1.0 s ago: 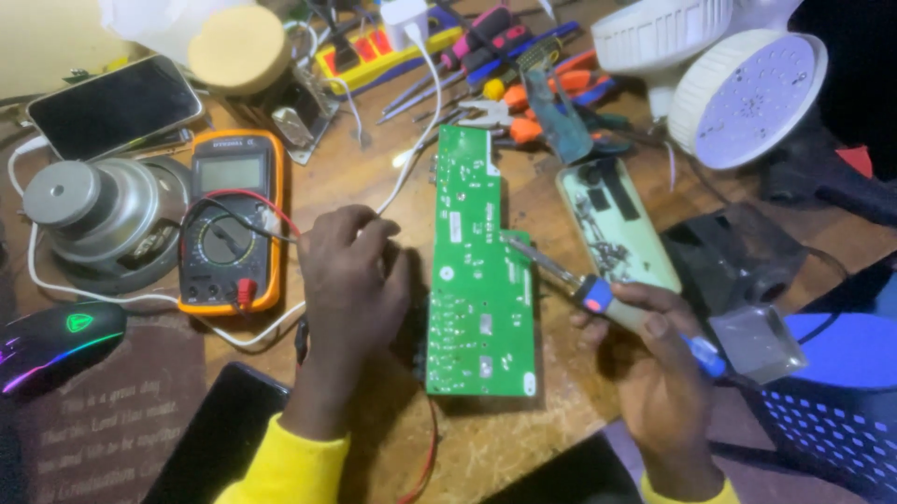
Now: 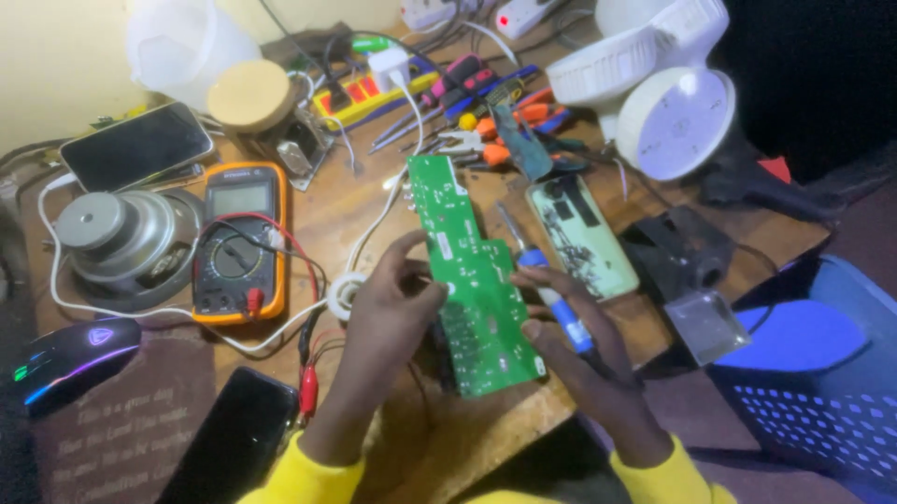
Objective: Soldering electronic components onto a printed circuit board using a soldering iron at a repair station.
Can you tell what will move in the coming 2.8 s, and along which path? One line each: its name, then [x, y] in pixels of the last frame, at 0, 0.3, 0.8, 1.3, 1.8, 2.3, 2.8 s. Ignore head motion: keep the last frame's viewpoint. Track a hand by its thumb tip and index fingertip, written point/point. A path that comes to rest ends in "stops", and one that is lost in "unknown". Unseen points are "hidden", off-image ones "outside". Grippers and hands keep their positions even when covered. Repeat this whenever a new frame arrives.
green printed circuit board: [474, 280] [477, 287] [494, 279] [482, 286] [478, 280] [451, 270] [448, 264]
blue-handled soldering iron: [540, 274] [526, 290] [564, 301] [564, 295] [571, 294] [552, 276] [551, 275]
left hand: [440, 288]/[430, 234] [465, 356]/[476, 295] [491, 380]/[503, 322] [450, 346]/[464, 332] [436, 325]/[421, 300] [425, 318]/[410, 296] [424, 331]/[427, 279]
right hand: [528, 324]/[523, 272] [525, 361]/[514, 296] [573, 353]/[564, 306] [552, 344]/[559, 303] [566, 354]/[577, 308] [554, 333]/[567, 286] [555, 324]/[559, 284]

